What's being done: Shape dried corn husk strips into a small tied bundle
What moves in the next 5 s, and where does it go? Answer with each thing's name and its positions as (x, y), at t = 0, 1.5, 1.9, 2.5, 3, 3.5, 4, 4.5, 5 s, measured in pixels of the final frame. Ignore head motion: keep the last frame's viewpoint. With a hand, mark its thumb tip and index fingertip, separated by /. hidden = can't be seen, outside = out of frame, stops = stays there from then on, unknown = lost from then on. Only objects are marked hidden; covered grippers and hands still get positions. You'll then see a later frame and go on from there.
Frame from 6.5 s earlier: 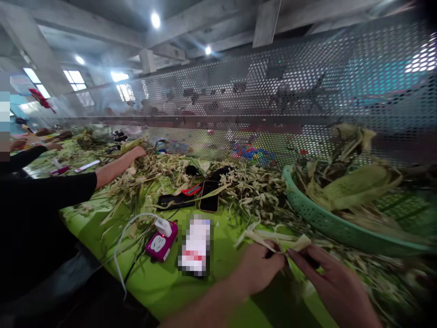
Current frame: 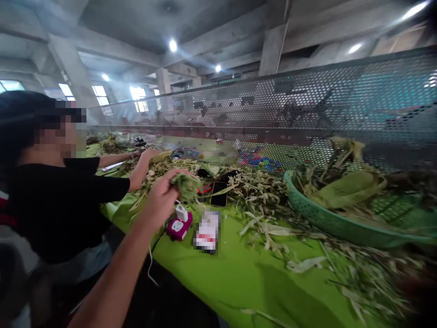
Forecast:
pale knotted corn husk strip bundle: (263, 230) (263, 230) (273, 235) (267, 231) (303, 237) (302, 255) (289, 243) (296, 249) (293, 247)
left hand: (182, 186)/(191, 180) outside (280, 240)/(280, 237) (270, 230)/(269, 231) (312, 236)/(308, 234) (313, 251)/(313, 256) (299, 239)/(299, 240) (312, 246)/(310, 248) (309, 244)/(311, 246)

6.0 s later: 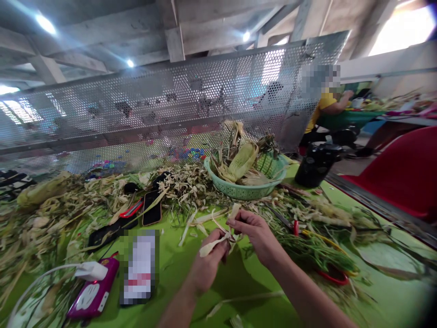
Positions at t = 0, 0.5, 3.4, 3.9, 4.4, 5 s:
pale knotted corn husk strip bundle: (227, 236) (226, 233) hidden hidden (217, 233) (205, 226)
small black pouch: (131, 188) (131, 188) (128, 186) (130, 164) (179, 157) (232, 182)
left hand: (229, 238)/(233, 247) (229, 238)/(236, 244) (2, 242)/(2, 247) unknown
right hand: (229, 219)/(232, 225) (226, 226)/(229, 230) (127, 187)/(130, 183) (128, 169)/(131, 168) (177, 159)/(179, 161) unknown

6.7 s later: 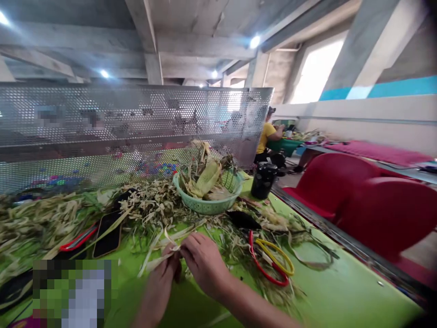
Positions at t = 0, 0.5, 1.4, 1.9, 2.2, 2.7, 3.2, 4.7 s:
pale knotted corn husk strip bundle: (174, 248) (178, 245) (174, 243) (167, 240) (172, 256) (176, 248) (175, 246) (182, 253)
left hand: (178, 253)/(180, 254) (180, 250)/(182, 250) (175, 244)/(180, 249) (168, 241)/(170, 246) (182, 251)/(183, 251) (176, 244)/(178, 253) (176, 244)/(179, 247) (184, 250)/(187, 253)
right hand: (182, 249)/(181, 254) (182, 245)/(184, 249) (179, 246)/(183, 243) (176, 260)/(176, 266) (176, 258)/(168, 251) (181, 251)/(186, 253) (182, 246)/(181, 247) (184, 242)/(184, 244)

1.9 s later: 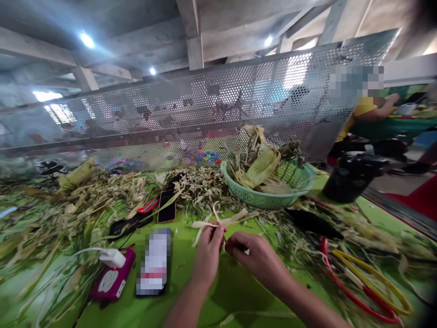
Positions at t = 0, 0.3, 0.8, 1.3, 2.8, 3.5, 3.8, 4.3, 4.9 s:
pale knotted corn husk strip bundle: (221, 225) (228, 241) (233, 235) (231, 232) (238, 241) (229, 227) (228, 228) (233, 233) (237, 235)
left hand: (223, 226)/(224, 232) (237, 239)/(239, 240) (232, 231)/(233, 240) (232, 231)/(234, 235) (241, 239)/(243, 242) (226, 228)/(230, 228) (225, 229)/(226, 234) (232, 237)/(236, 240) (237, 240)/(240, 248)
right hand: (231, 246)/(230, 251) (233, 244)/(225, 235) (240, 239)/(246, 242) (240, 234)/(238, 235) (240, 231)/(238, 233) (235, 229)/(235, 227) (235, 233)/(235, 235) (236, 235)/(234, 236) (238, 228)/(235, 225)

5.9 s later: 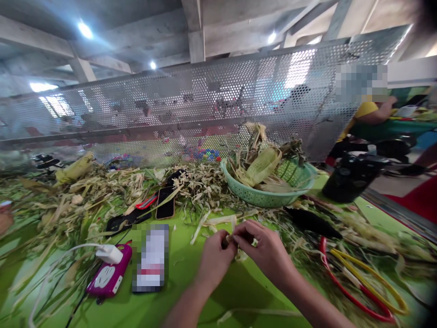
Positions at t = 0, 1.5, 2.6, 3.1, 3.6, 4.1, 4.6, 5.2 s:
pale knotted corn husk strip bundle: (234, 240) (234, 241) (231, 233) (222, 233) (221, 226) (223, 228) (220, 229) (225, 233)
left hand: (234, 242)/(232, 249) (237, 248)/(236, 249) (235, 236)/(232, 240) (230, 234)/(228, 239) (220, 222)/(220, 224) (225, 225)/(229, 228) (219, 221)/(223, 225) (221, 223)/(227, 227)
right hand: (237, 236)/(236, 239) (238, 239)/(231, 235) (240, 234)/(230, 230) (233, 239)/(221, 234) (225, 240)/(223, 239) (230, 236)/(231, 241) (227, 242)/(230, 249) (234, 231)/(241, 244)

